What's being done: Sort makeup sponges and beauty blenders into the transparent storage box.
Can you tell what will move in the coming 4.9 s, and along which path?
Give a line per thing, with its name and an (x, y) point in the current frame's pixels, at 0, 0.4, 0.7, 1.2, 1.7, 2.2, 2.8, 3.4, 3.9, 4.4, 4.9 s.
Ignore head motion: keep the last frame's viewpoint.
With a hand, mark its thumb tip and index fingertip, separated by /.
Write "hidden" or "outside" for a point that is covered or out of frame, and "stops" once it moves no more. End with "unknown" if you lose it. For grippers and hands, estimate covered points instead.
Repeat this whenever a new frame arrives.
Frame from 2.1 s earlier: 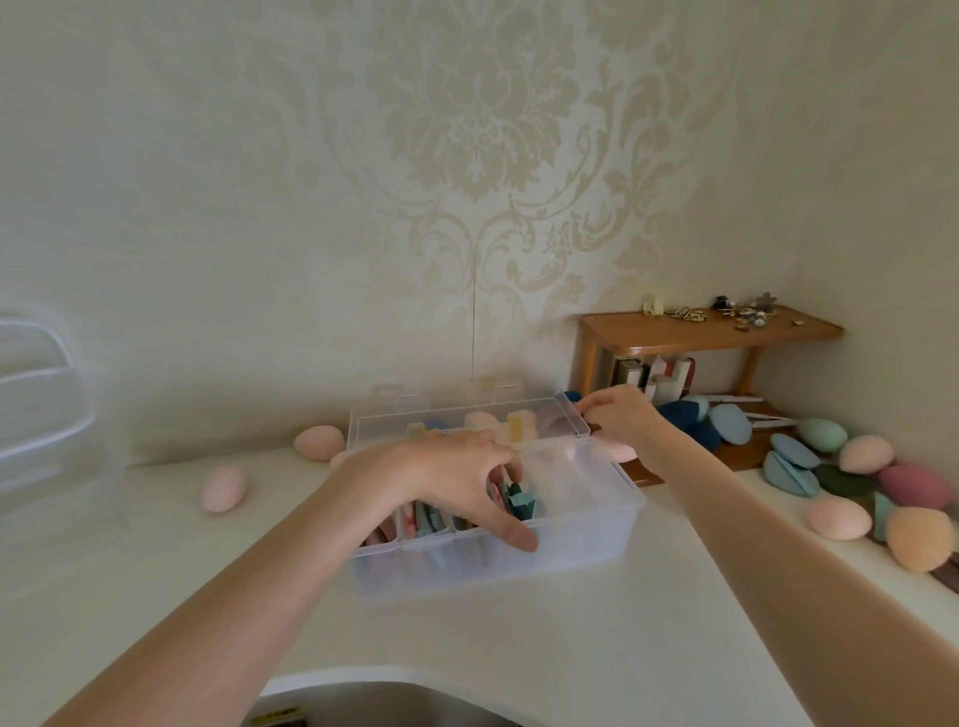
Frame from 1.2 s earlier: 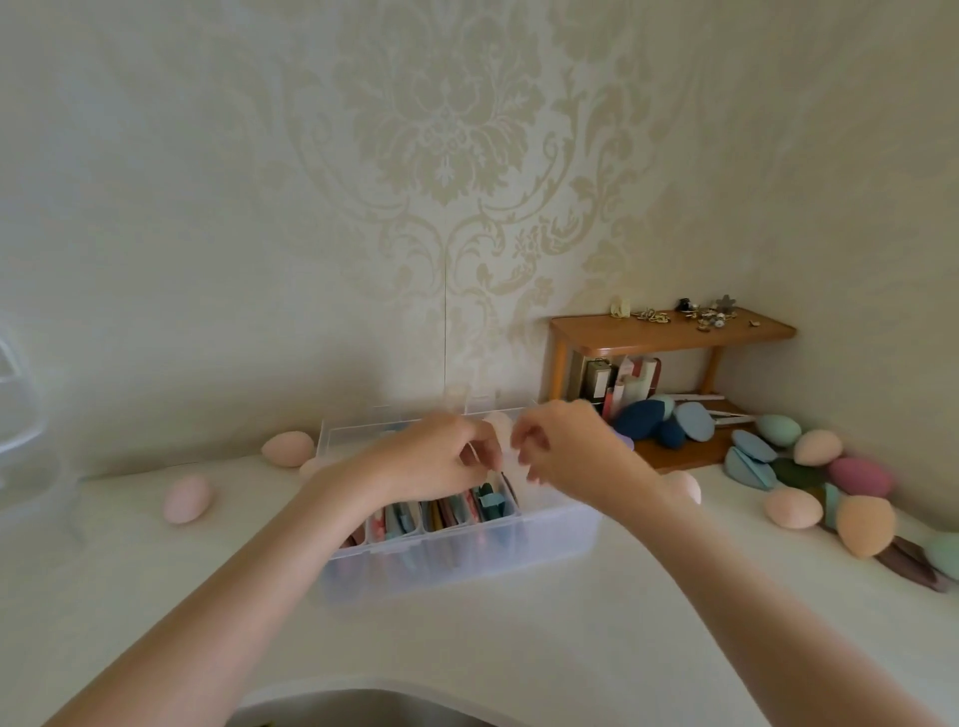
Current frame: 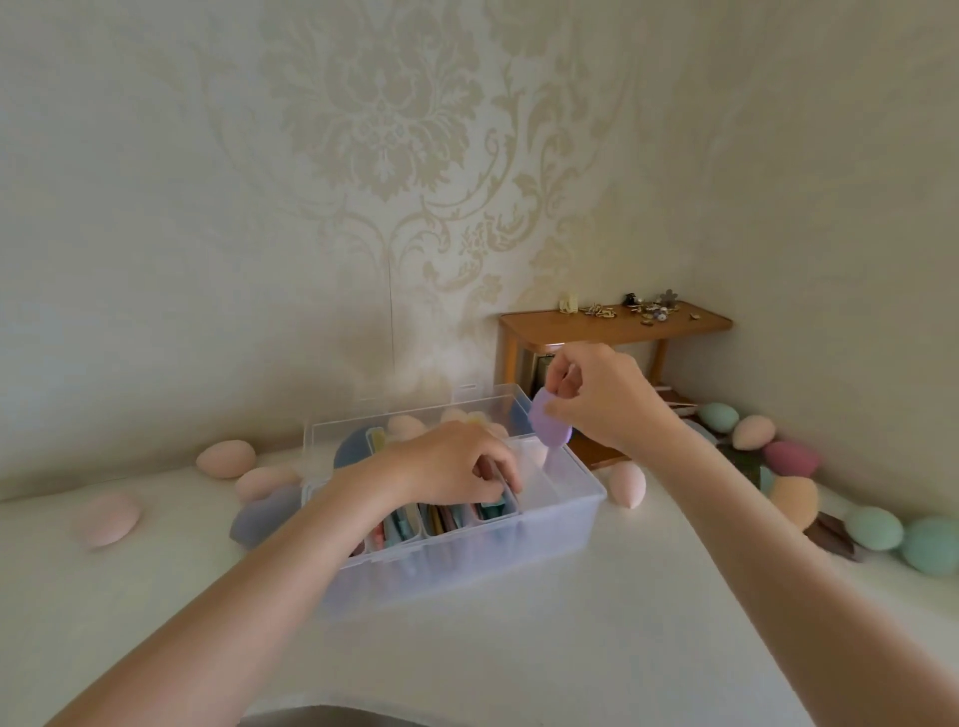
lavender flat puff: (550, 420) (520, 493) (526, 500) stops
pale teal flat puff: (690, 458) (690, 458) hidden hidden hidden (553, 448) (537, 493) stops
light blue puff with navy ribbon: (700, 432) (700, 432) (700, 432) (700, 432) (700, 432) (700, 432) (700, 432) (695, 426) (567, 403) (547, 445) (546, 496)
left hand: (503, 485)/(523, 493) (507, 469)/(520, 462) (549, 439)/(569, 437) (595, 461)/(611, 457) (571, 458)/(584, 461) (512, 462)/(532, 478) (513, 460)/(529, 475) (570, 435)/(581, 449) (527, 445)/(551, 451) (517, 466)/(538, 470) (521, 471)/(521, 473)
right hand: (549, 396)/(547, 387) (516, 467)/(506, 462) (611, 399)/(610, 404) (685, 457)/(680, 455) (679, 452)/(678, 438) (548, 429)/(548, 414) (515, 444)/(526, 455) (702, 453)/(695, 447) (566, 391)/(564, 368) (534, 439)/(546, 414) (514, 457)/(520, 463)

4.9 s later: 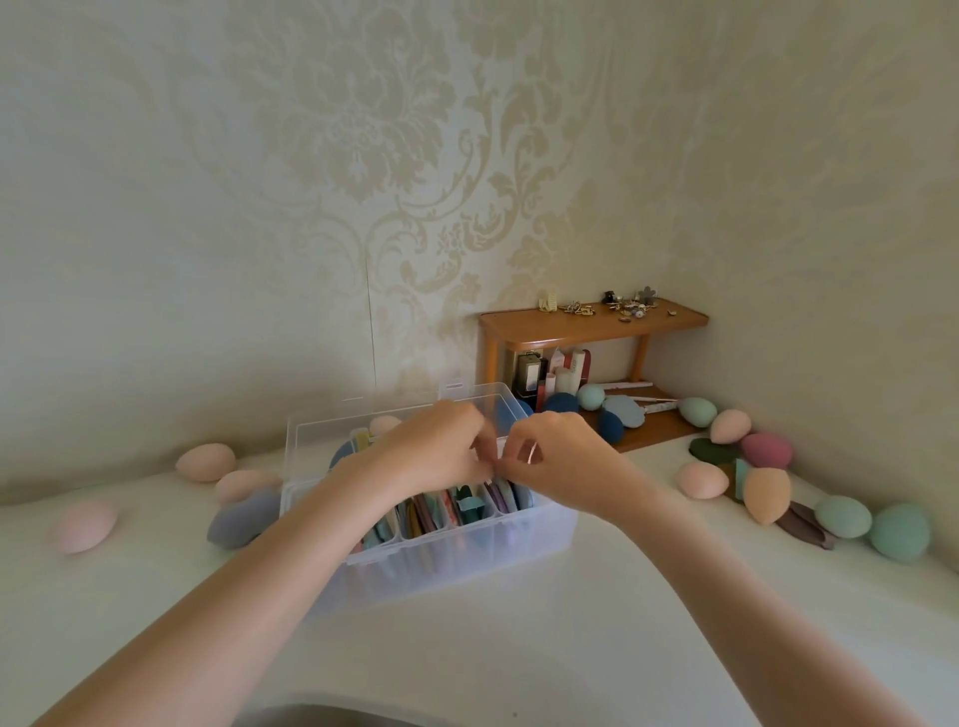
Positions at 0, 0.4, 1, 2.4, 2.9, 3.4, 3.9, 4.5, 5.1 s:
light blue teardrop puff: (623, 411) (623, 411) (620, 409) (546, 486) stops
dark green flat puff: (712, 450) (712, 450) hidden hidden hidden (639, 463) (630, 467) (552, 436) (544, 481)
left hand: (496, 466)/(497, 469) (503, 473)/(500, 478) (536, 451)/(543, 464) (564, 435)/(581, 445) (597, 455)/(605, 457) (535, 428)/(546, 439) (540, 462)/(554, 455) (535, 454)/(550, 486) (548, 417)/(565, 426)
right hand: (489, 452)/(496, 459) (487, 470)/(493, 461) (634, 424)/(614, 385) (605, 396)/(596, 399) (689, 451)/(692, 453) (651, 376)/(638, 374) (630, 458)/(624, 448) (541, 423)/(553, 417) (565, 414)/(562, 433)

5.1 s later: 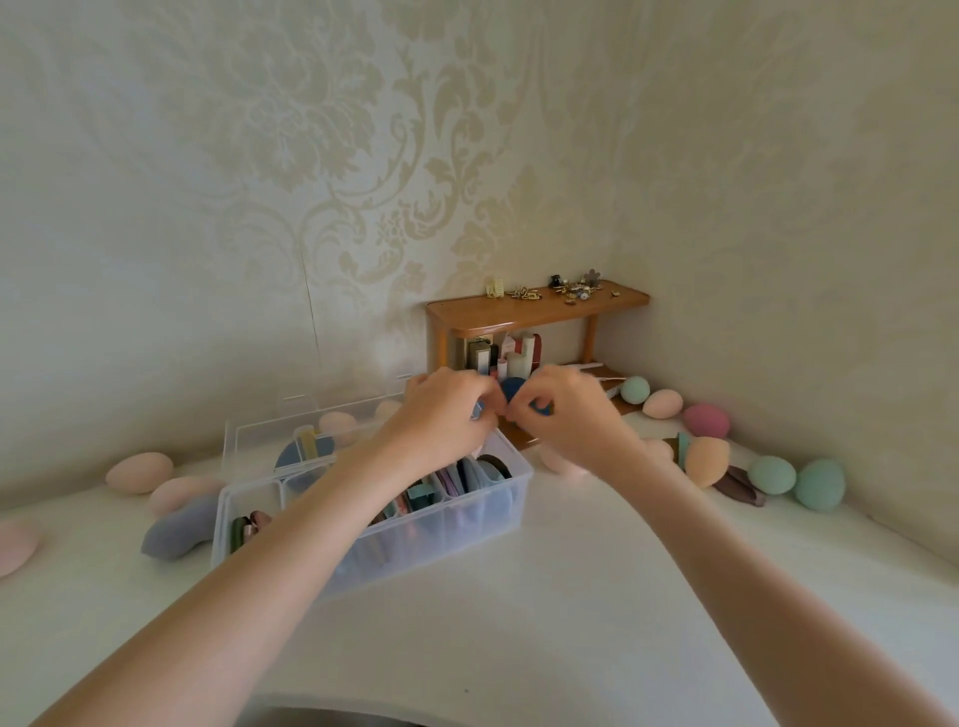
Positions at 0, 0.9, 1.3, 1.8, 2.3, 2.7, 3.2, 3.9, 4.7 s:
brown flat puff: (739, 484) (675, 436) (681, 383) (524, 413) (501, 436) (498, 462) stops
olive puff with teal ribbon: (680, 448) (680, 448) (680, 448) (680, 448) (680, 448) (680, 448) (629, 427) (485, 418) (447, 420)
orange flat-cut beauty blender: (707, 460) (674, 479) (671, 466) stops
left hand: (494, 402)/(513, 409) (663, 479)/(678, 466) (644, 484)/(665, 464) (488, 449)/(514, 453) (485, 452)/(504, 468) (497, 433)/(513, 438) (491, 424)/(520, 416) (447, 452)/(487, 455) (398, 439)/(432, 455)
right hand: (512, 397)/(510, 416) (679, 426)/(669, 419) (697, 388)/(701, 386) (525, 398)/(535, 389) (494, 426)/(505, 416) (537, 403)/(516, 398) (638, 422)/(630, 417) (478, 403)/(480, 380) (447, 400)/(447, 378)

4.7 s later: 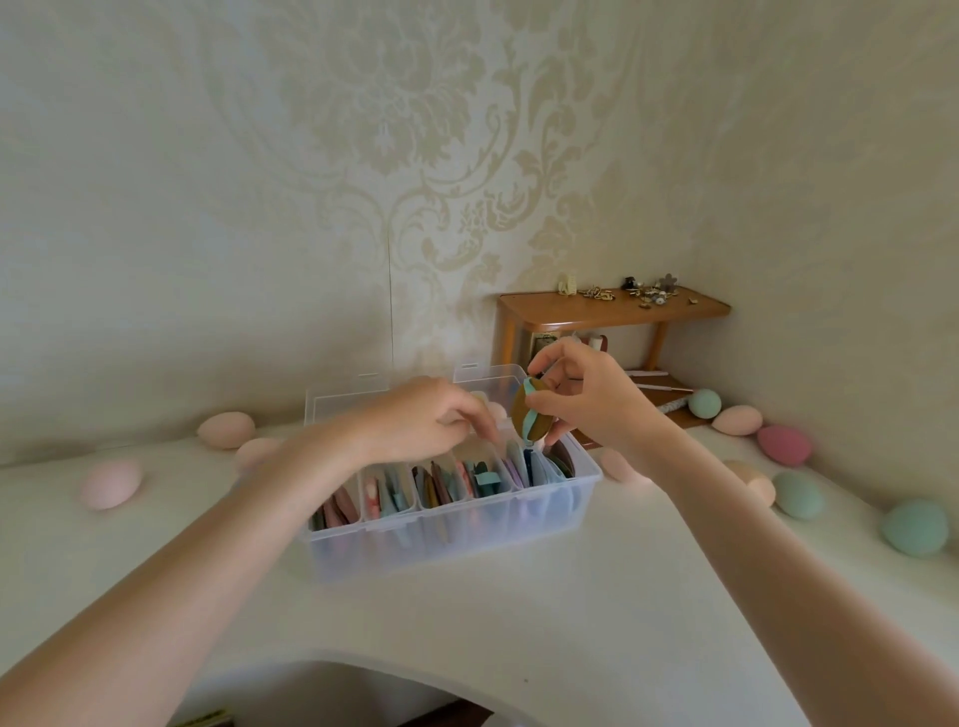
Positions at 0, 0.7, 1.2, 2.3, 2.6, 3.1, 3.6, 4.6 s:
clear compartment box with yellow handle: (450, 507) (450, 507) (450, 507) (450, 507) (450, 507) (458, 495) (453, 514) (420, 496)
olive puff with teal ribbon: (532, 411) (453, 449) (390, 424) (343, 490) (333, 505) (348, 509) (348, 509) hidden
left hand: (469, 425)/(500, 444) (423, 456)/(445, 472) (366, 420)/(386, 433) (340, 507)/(325, 486) (343, 469)/(340, 460) (324, 417)/(313, 400) (308, 367)/(296, 314) (371, 506)/(356, 473)
right hand: (520, 392)/(525, 369) (428, 436)/(433, 408) (375, 405)/(391, 381) (349, 457)/(348, 476) (344, 472)/(357, 488) (511, 407)/(517, 402) (504, 368)/(523, 305) (489, 482)/(464, 425)

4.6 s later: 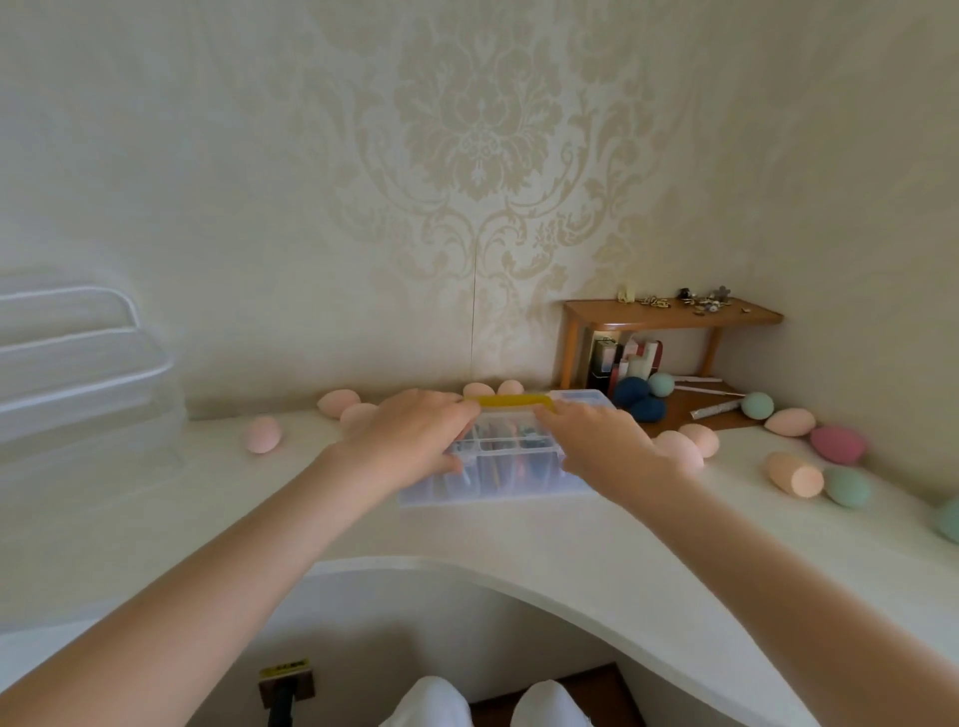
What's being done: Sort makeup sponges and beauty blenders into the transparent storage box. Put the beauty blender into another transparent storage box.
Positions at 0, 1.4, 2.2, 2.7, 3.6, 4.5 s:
clear compartment box with yellow handle: (506, 450) (473, 415) stops
clear tub with white-rimmed lid: (93, 427) (93, 427) (121, 404) (100, 345) (246, 480) (281, 476)
light pink beauty blender: (262, 435) (262, 435) (248, 332) (236, 247) (193, 436) (197, 480)
left hand: (465, 458)/(458, 428) (81, 449)/(32, 355) (7, 317)/outside outside (115, 382)/(116, 334) (206, 459)/(205, 437)
right hand: (560, 449)/(538, 403) (118, 418)/(101, 341) (239, 392)/(229, 381) (234, 244)/(228, 229) (186, 442)/(196, 421) (236, 438)/(219, 439)

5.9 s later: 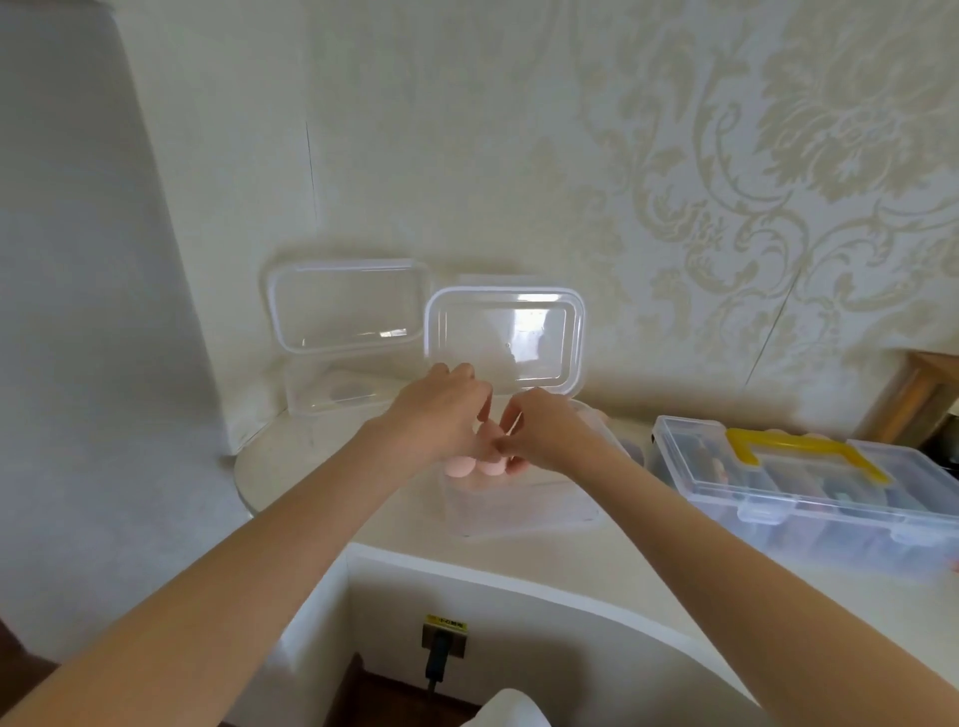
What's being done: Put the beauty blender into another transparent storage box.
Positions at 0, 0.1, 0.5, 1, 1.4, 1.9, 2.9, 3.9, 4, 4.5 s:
clear tub with white-rimmed lid: (527, 477) (527, 477) (527, 477) (527, 477) (527, 477) (527, 477) (527, 477) (527, 477) (527, 477) (564, 467)
peach pink beauty blender: (490, 451) (495, 451) (496, 451) (498, 452) (502, 452) (502, 454) (518, 453) hidden hidden hidden
peach pink beauty blender: hidden hidden (587, 422) (557, 416) (536, 450) (537, 452) (553, 453) (575, 450) (577, 448) hidden
gray gourd-shaped beauty blender: (631, 454) (631, 454) (631, 454) (631, 454) (632, 456) (634, 459) (585, 461) (609, 445) (609, 445) hidden
pale peach beauty blender: hidden hidden hidden hidden hidden hidden (716, 424) (714, 365) (673, 365) (514, 449)
left hand: (502, 450)/(484, 411) (505, 445)/(486, 403) (491, 436)/(501, 393) (492, 435)/(507, 409) (495, 434)/(528, 399) (498, 436)/(527, 435) (514, 438)/(551, 438) (551, 449)/(595, 438) (552, 441)/(597, 428) (495, 415)/(521, 400)
right hand: (494, 442)/(503, 437) (506, 440)/(508, 428) (582, 428)/(570, 414) (543, 425)/(546, 401) (529, 447)/(526, 410) (626, 485)/(627, 461) (589, 424)/(574, 411) (702, 362)/(709, 352) (664, 357)/(669, 335) (515, 465)/(497, 434)

